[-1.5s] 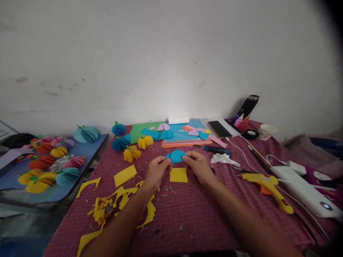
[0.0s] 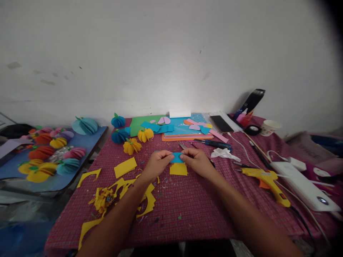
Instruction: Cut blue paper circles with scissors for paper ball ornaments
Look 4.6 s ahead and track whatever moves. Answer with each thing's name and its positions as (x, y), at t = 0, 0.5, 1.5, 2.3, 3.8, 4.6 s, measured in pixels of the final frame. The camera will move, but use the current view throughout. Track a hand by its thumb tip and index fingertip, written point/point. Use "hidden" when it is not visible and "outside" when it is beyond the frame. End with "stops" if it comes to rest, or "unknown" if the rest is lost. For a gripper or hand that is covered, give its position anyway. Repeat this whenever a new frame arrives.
small blue paper template: hidden hidden (161, 158) (175, 178) (182, 164) (182, 167)
rounded blue paper cutout: (177, 158) (179, 178) (179, 202) stops
rounded blue paper cutout: hidden hidden hidden (158, 157) (169, 158) (167, 156)
left hand: (174, 156)/(176, 159) (156, 144)/(155, 140) (157, 162)/(161, 154) (156, 154)/(156, 157) (167, 155)/(167, 157) (166, 152)/(165, 155)
right hand: (181, 157)/(181, 160) (184, 174)/(183, 175) (183, 193)/(179, 197) (180, 174)/(181, 175) (186, 159)/(187, 162) (183, 197)/(181, 199)

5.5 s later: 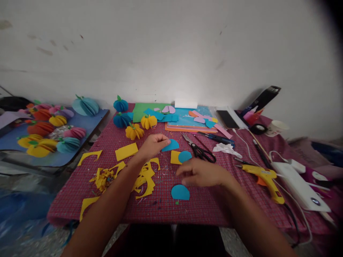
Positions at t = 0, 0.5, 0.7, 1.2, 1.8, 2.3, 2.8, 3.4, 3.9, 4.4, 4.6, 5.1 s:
small blue paper template: (185, 156) (186, 154) (187, 152) (199, 139) (201, 141) stops
rounded blue paper cutout: (171, 146) (172, 146) (172, 147) (178, 159) (178, 176) (181, 187) (181, 186) (181, 186) (181, 186) hidden hidden hidden
rounded blue paper cutout: hidden hidden hidden hidden (163, 144) (162, 145) (166, 144) (178, 147) (172, 161) (178, 186) stops
left hand: (171, 141)/(169, 144) (171, 142)/(169, 146) (172, 143)/(169, 147) (178, 155)/(178, 156) (161, 142)/(161, 139) (156, 146)/(158, 142) (163, 143)/(158, 148) (173, 142)/(171, 151) (168, 136)/(169, 143) (158, 149)/(156, 146) (157, 148)/(156, 144) (156, 143)/(155, 145)
right hand: (184, 180)/(178, 180) (190, 158)/(188, 158) (191, 152)/(194, 156) (200, 138)/(201, 135) (182, 173)/(187, 176) (183, 178)/(185, 179) (181, 151)/(181, 155) (184, 147)/(185, 153) (181, 159)/(182, 161) (184, 180)/(183, 181) (183, 178)/(181, 180) (181, 160)/(184, 166)

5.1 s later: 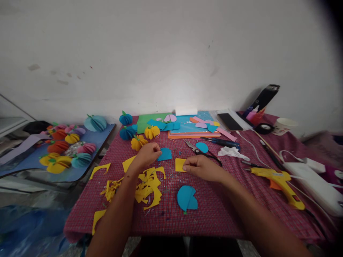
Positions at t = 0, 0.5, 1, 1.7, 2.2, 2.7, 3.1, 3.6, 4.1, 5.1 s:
rounded blue paper cutout: (165, 153) (178, 161) (181, 157) (186, 200) (186, 200) (186, 200) (186, 200) (186, 200) hidden hidden
rounded blue paper cutout: hidden hidden hidden (164, 154) (164, 153) (164, 153) (169, 152) (178, 157) (186, 196) (186, 196)
rounded blue paper cutout: hidden hidden hidden hidden hidden hidden hidden hidden (165, 153) (177, 161)
left hand: (160, 153)/(159, 154) (175, 159)/(172, 160) (167, 147)/(166, 152) (157, 150)/(153, 154) (162, 158)/(158, 155) (159, 151)/(154, 155) (169, 151)/(162, 156) (169, 147)/(167, 152) (162, 157)/(160, 155) (177, 166)/(169, 167)
right hand: (184, 167)/(188, 173) (182, 161)/(184, 164) (186, 155)/(190, 163) (187, 194)/(194, 193) (181, 177)/(191, 181) (181, 178)/(190, 181) (184, 159)/(188, 165) (185, 159)/(189, 162) (186, 183)/(184, 182) (182, 161)/(182, 158)

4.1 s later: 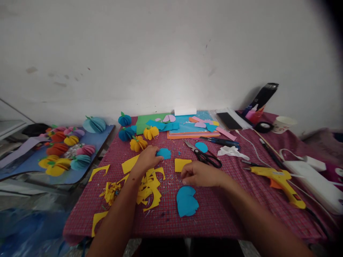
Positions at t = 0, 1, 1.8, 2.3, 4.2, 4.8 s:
rounded blue paper cutout: (164, 153) (176, 161) (184, 191) (185, 196) hidden hidden
rounded blue paper cutout: hidden (165, 153) (165, 153) (165, 155) (184, 195) (185, 203)
left hand: (162, 158)/(159, 156) (176, 167)/(168, 168) (159, 141)/(160, 147) (163, 157)/(166, 144) (160, 142)/(161, 150) (172, 152)/(173, 151)
right hand: (185, 184)/(184, 182) (181, 161)/(181, 158) (187, 186)/(189, 190) (184, 179)/(183, 182) (188, 110)/(189, 114) (193, 221)/(175, 189)

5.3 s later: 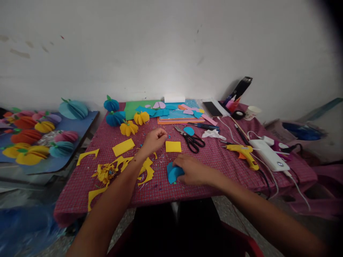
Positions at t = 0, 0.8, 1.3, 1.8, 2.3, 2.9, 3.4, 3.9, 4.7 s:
small blue paper template: (189, 131) (189, 131) (189, 131) (189, 131) (189, 131) (188, 125) (183, 125) (177, 135) (174, 140)
yellow paper rectangle: (174, 146) (174, 146) (174, 146) (174, 146) (174, 146) (174, 147) (170, 134) (170, 139) (169, 137)
left hand: (166, 136)/(167, 137) (167, 137)/(167, 137) (167, 138)/(168, 138) (167, 138)/(168, 139) (171, 146)/(171, 138) (170, 145)/(168, 146) (166, 134)/(167, 138) (169, 135)/(171, 132) (167, 131)/(167, 135)
right hand: (181, 177)/(175, 172) (187, 166)/(181, 168) (179, 170)/(174, 170) (184, 173)/(170, 167) (182, 168)/(176, 159) (191, 127)/(192, 129) (188, 123)/(188, 124) (180, 131)/(180, 133) (178, 137)/(177, 139)

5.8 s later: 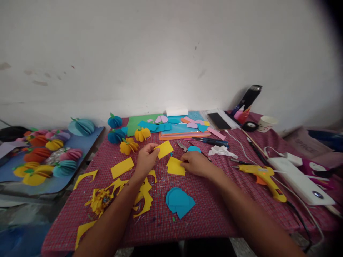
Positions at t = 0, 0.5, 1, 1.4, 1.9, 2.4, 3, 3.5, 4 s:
yellow paper rectangle: (164, 149) (166, 157) (166, 155) (161, 153) (168, 159) (161, 150) (163, 152) (172, 160) (171, 161)
yellow paper rectangle: (176, 166) (172, 160) (167, 156) (162, 153) (169, 159) (162, 151) (164, 153) (173, 161) (172, 161)
yellow paper rectangle: hidden (177, 170) (177, 170) (177, 171) (174, 163) (164, 151) (166, 153) (173, 161) (172, 162)
yellow paper rectangle: hidden hidden hidden hidden (176, 172) (176, 170) (178, 162) (175, 163) (172, 163)
left hand: (159, 149)/(159, 147) (162, 152)/(165, 150) (162, 151)/(163, 147) (156, 150)/(158, 145) (167, 154)/(170, 152) (157, 147)/(157, 142) (159, 150)/(160, 145) (169, 156)/(172, 153) (169, 157)/(169, 156)
right hand: (183, 164)/(184, 166) (177, 159)/(181, 165) (178, 162)/(179, 160) (184, 167)/(185, 168) (177, 159)/(179, 163) (181, 172)/(182, 167) (180, 161)/(184, 166) (176, 163)/(183, 167) (178, 161)/(182, 166)

